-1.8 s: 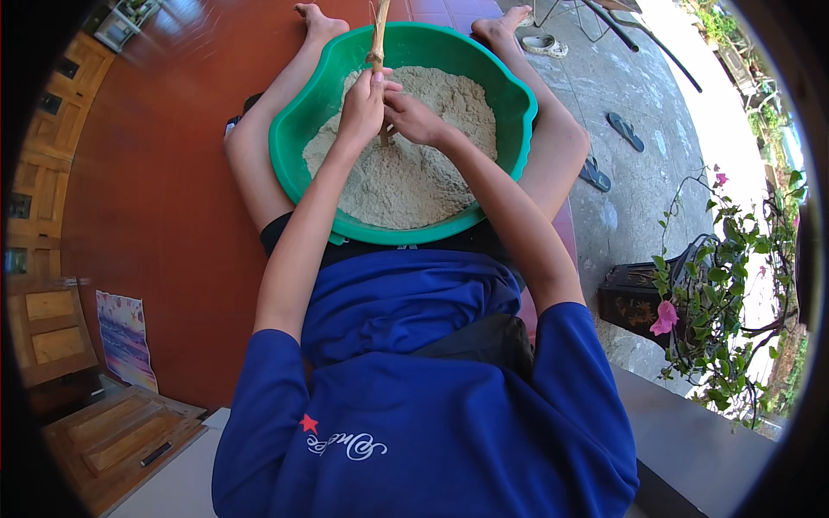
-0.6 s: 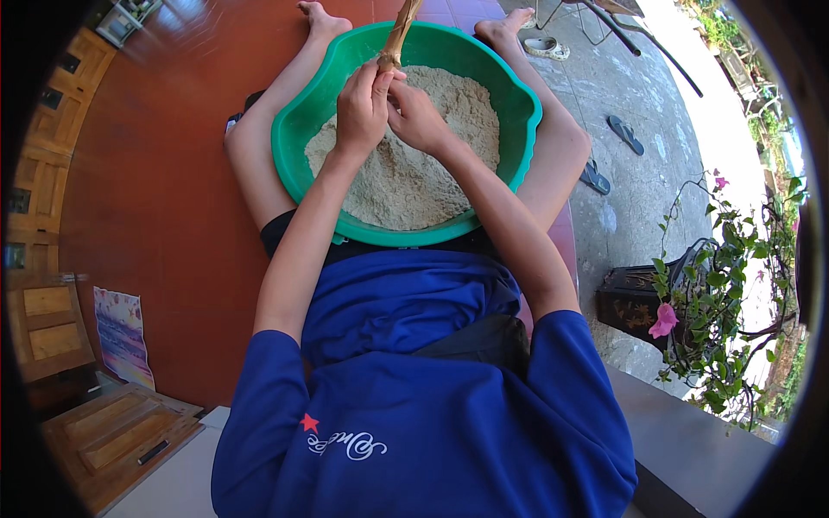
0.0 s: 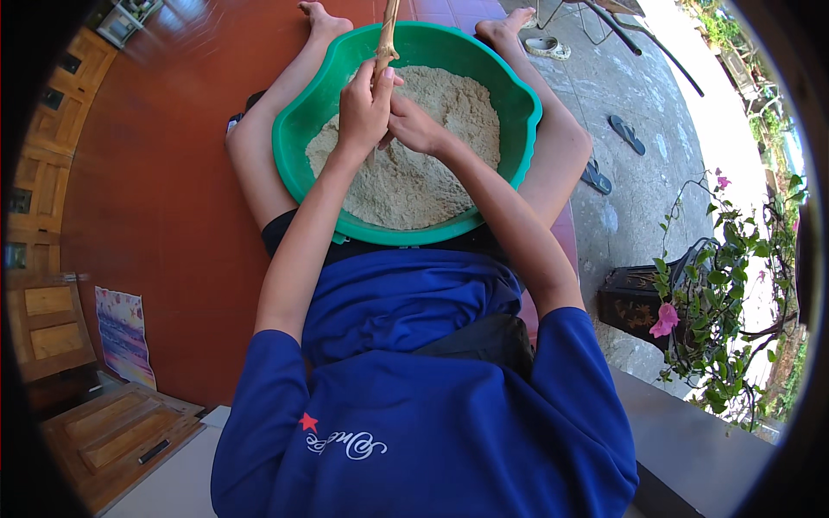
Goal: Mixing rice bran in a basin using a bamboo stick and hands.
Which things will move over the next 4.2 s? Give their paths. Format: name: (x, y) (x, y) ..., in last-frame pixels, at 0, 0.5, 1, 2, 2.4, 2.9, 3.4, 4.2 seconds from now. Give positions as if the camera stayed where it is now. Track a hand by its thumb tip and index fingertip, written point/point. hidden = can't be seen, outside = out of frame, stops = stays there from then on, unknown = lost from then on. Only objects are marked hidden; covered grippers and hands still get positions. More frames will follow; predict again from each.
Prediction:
bamboo stick: (382, 67) (364, 82) (374, 78) (376, 79) (370, 81) (389, 89) (389, 87) (423, 90)
left hand: (394, 70)/(395, 65) (371, 65)/(382, 68) (389, 68)/(394, 68) (384, 63)/(391, 68) (376, 63)/(385, 67) (402, 75)/(404, 77) (405, 81)/(406, 74) (428, 98)/(428, 81)
right hand: (372, 113)/(364, 111) (373, 111)/(374, 103) (384, 101)/(383, 86) unknown

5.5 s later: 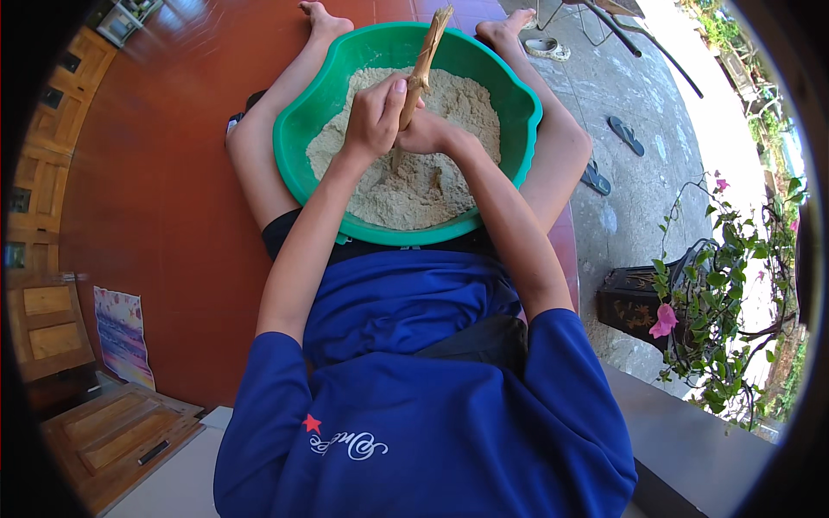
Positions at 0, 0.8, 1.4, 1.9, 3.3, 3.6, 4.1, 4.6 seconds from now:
bamboo stick: (412, 98) (419, 94) (432, 94) (428, 110) (423, 90) (417, 89) (402, 86) (423, 88)
left hand: (400, 80)/(421, 88) (403, 82)/(427, 88) (423, 96)/(426, 93) (422, 96)/(426, 103) (433, 95)/(433, 88) (425, 90)/(428, 91) (408, 77)/(413, 87) (403, 74)/(411, 77)
right hand: (387, 138)/(384, 134) (416, 103)/(421, 102) (389, 121)/(384, 110) (374, 133)/(371, 121) (412, 100)/(416, 93) (406, 105)/(409, 102) (389, 131)/(393, 124) (388, 111)/(405, 132)

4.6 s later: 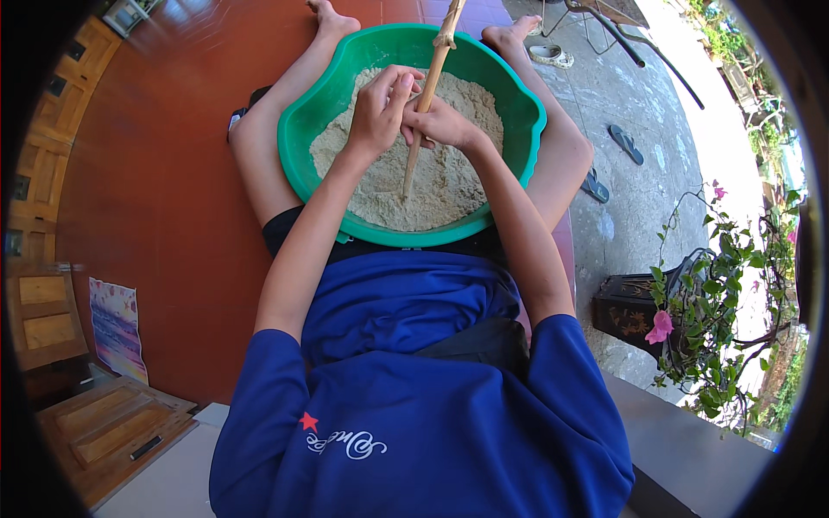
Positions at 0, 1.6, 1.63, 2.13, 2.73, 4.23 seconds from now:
bamboo stick: (429, 91) (405, 107) (408, 108) (422, 97) (407, 87) (397, 85)
left hand: (411, 76)/(417, 79) (398, 75)/(438, 96) (401, 80)/(439, 97) (435, 101)/(442, 112) (409, 74)/(435, 84) (414, 82)/(415, 86)
right hand: (393, 112)/(409, 134) (384, 133)/(388, 122) (385, 130)/(387, 118) (406, 111)/(408, 108) (404, 118)/(412, 114) (393, 115)/(400, 113)

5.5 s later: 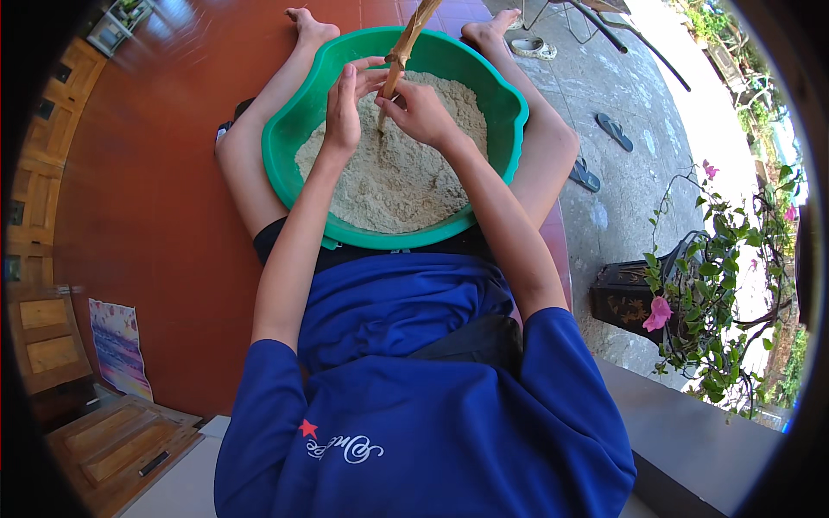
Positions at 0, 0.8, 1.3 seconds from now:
bamboo stick: (392, 79) (378, 75) (375, 76)

